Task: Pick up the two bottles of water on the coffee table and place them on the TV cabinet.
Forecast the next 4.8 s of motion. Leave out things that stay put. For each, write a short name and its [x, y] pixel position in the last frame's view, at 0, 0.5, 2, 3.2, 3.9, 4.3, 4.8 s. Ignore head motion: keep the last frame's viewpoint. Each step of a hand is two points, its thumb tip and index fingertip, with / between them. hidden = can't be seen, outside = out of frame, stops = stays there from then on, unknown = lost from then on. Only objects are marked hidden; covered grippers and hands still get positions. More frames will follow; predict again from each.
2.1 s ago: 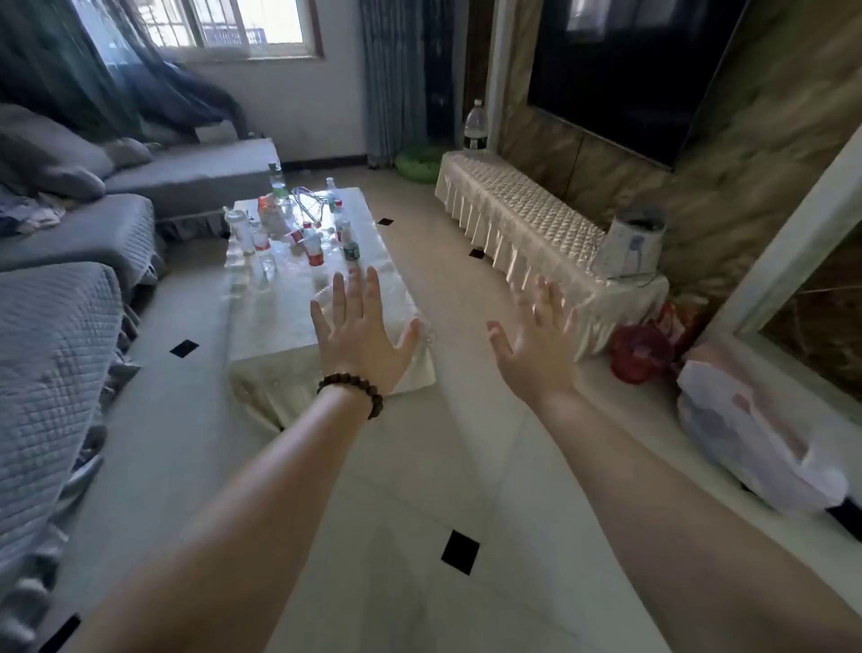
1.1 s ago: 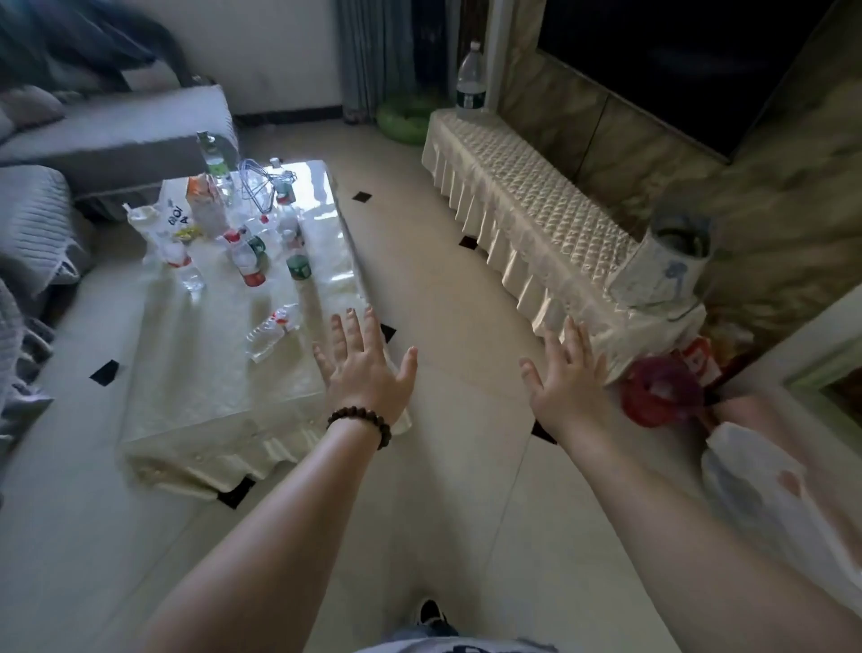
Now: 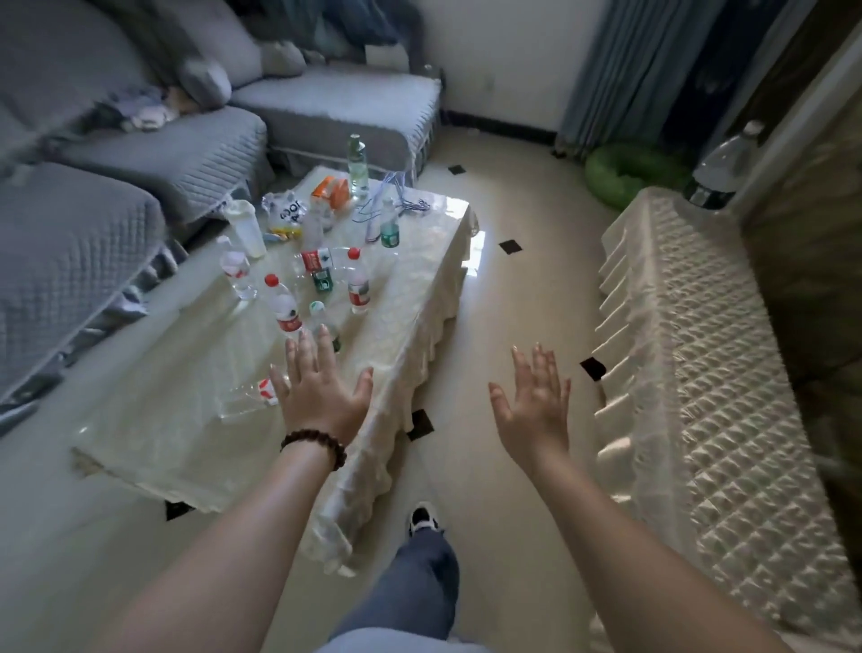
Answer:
small green-label water bottle: [323, 329] [323, 329] [324, 332] [375, 173] [559, 145] [651, 135] [714, 140]
red-capped bottle with blue and red label: [357, 283] [357, 283] [357, 276] [430, 160] [616, 167] [701, 167] [747, 180]
left hand: [365, 363]/[319, 323] [327, 276]/[277, 259] [331, 310]/[310, 323] [399, 156]/[365, 162] [580, 139]/[561, 136] [672, 132]/[655, 126] [733, 137]/[718, 133]
right hand: [495, 381]/[516, 346] [400, 255]/[406, 233] [353, 275]/[346, 259] [421, 146]/[427, 135] [611, 142]/[628, 152] [698, 147]/[715, 152] [751, 156]/[770, 168]

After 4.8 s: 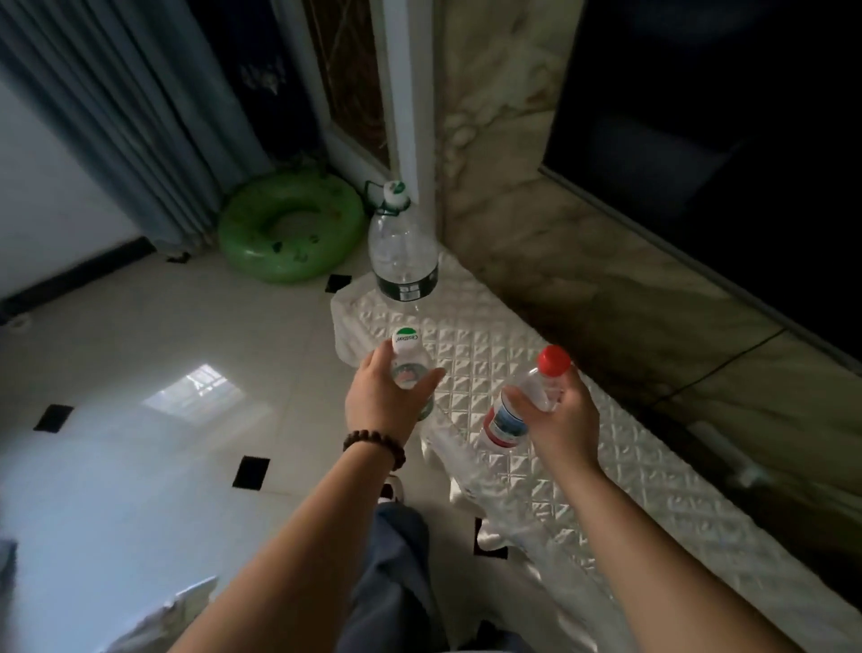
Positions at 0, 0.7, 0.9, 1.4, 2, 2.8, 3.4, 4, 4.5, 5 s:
small green-label water bottle: [411, 368] [428, 302] [451, 294] [480, 295] stops
red-capped bottle with blue and red label: [524, 401] [494, 347] [509, 333] [513, 316] stops
left hand: [444, 367]/[405, 350] [446, 299]/[432, 285] [467, 296]/[455, 280] [493, 298]/[482, 280] [486, 291]/[464, 264] [384, 220]/[358, 192] [171, 420]/[103, 428] outside unknown
right hand: [504, 385]/[538, 366] [480, 324]/[510, 329] [496, 312]/[524, 316] [497, 305]/[525, 302] [496, 298]/[545, 293] [438, 227]/[467, 201] [225, 366]/[224, 325] outside unknown

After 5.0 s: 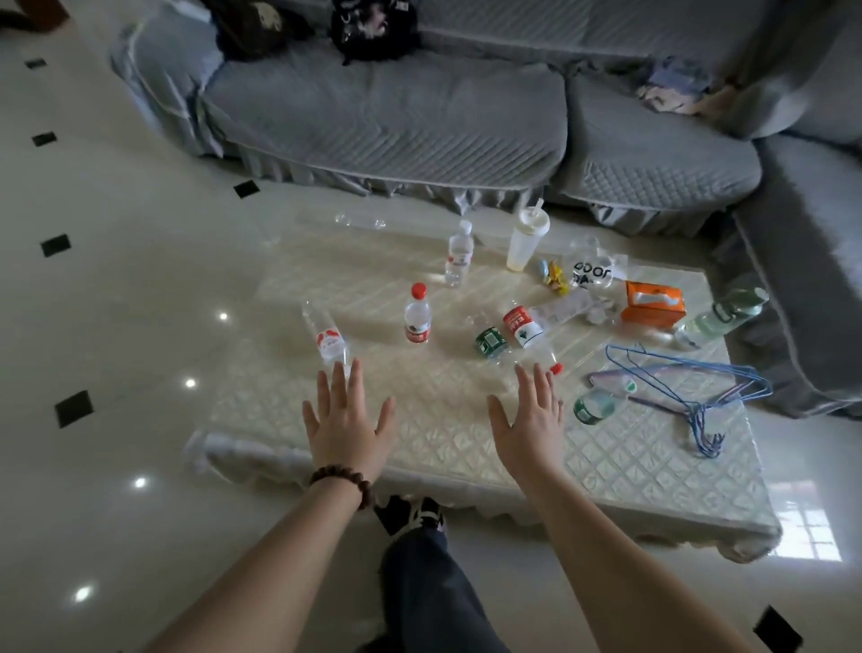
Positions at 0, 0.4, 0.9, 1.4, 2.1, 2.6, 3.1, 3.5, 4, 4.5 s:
white-capped bottle with red and white label: [327, 338] [327, 338] [327, 338] [333, 344] [326, 297] [333, 222] [438, 287] [545, 528] outside outside
red-capped bottle with red label: [418, 315] [418, 315] [418, 315] [415, 310] [409, 304] [411, 278] [483, 380] outside outside outside
left hand: [388, 396]/[354, 356] [354, 336]/[323, 310] [335, 327]/[319, 312] [330, 363]/[352, 323] [331, 308]/[324, 285] [339, 231]/[329, 205] [437, 305]/[448, 264] [542, 577]/[587, 512] outside unknown
right hand: [492, 393]/[520, 361] [432, 324]/[454, 302] [402, 307]/[433, 284] [404, 300]/[418, 289] [400, 288]/[416, 282] [394, 255]/[419, 247] [475, 353]/[514, 358] outside outside unknown

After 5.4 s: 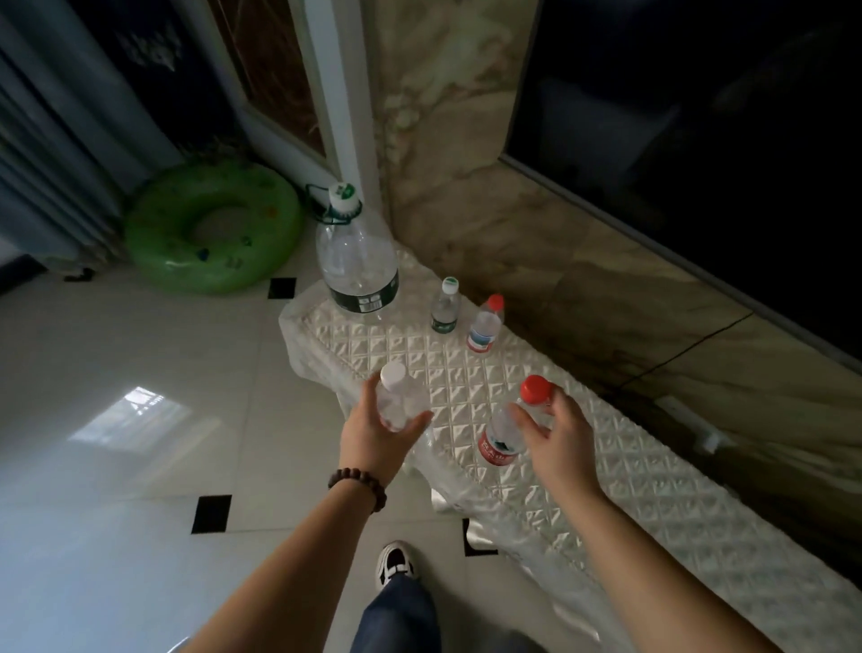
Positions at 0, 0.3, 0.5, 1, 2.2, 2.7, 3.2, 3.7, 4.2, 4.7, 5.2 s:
white-capped bottle with red and white label: [397, 400] [398, 374] [400, 360] [403, 346] stops
red-capped bottle with red label: [513, 423] [489, 381] [466, 360] [449, 345] stops
left hand: [431, 413]/[387, 372] [422, 383]/[389, 354] [423, 365]/[391, 342] [423, 350]/[393, 332] [318, 464]/[253, 459] outside unknown
right hand: [509, 405]/[528, 394] [482, 363]/[494, 354] [461, 346]/[472, 334] [437, 342]/[446, 325] [381, 401]/[375, 358] outside outside outside outside outside outside

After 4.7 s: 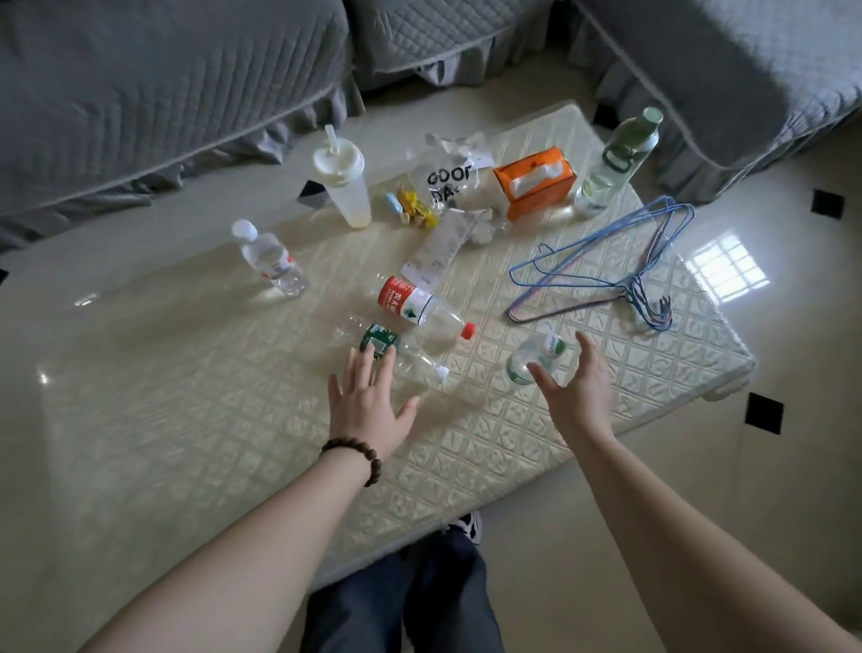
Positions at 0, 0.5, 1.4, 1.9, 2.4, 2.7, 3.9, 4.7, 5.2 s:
clear green-label water bottle: [393, 349] [394, 347] [441, 318] [594, 453] outside outside outside outside outside
clear green-label water bottle: [535, 357] [529, 353] [547, 360] [693, 603] outside outside outside outside outside
left hand: [414, 392]/[388, 343] [420, 379]/[425, 332] [465, 348]/[431, 295] [650, 532]/[609, 408] outside outside outside outside outside
right hand: [531, 364]/[576, 332] [515, 343]/[533, 331] [562, 334]/[587, 314] [798, 641]/[828, 625] outside outside outside outside outside

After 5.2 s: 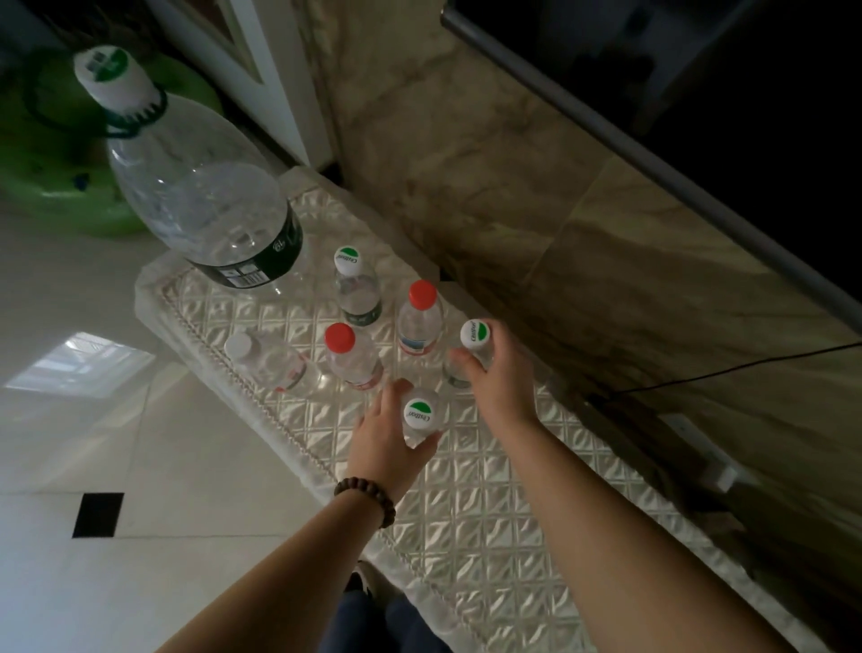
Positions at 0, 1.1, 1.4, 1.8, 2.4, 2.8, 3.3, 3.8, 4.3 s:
clear green-label water bottle: [420, 419] [400, 420] [400, 420] [400, 420] [400, 420] hidden hidden hidden hidden
clear green-label water bottle: [466, 354] [459, 387] [459, 387] [459, 387] [459, 387] hidden hidden hidden hidden
left hand: [440, 434]/[412, 387] [432, 431]/[368, 371] [378, 457]/[295, 376] [190, 637]/[49, 549] unknown
right hand: [449, 350]/[470, 330] [448, 382]/[499, 330] [500, 418]/[544, 339] [373, 553]/[422, 412] outside unknown

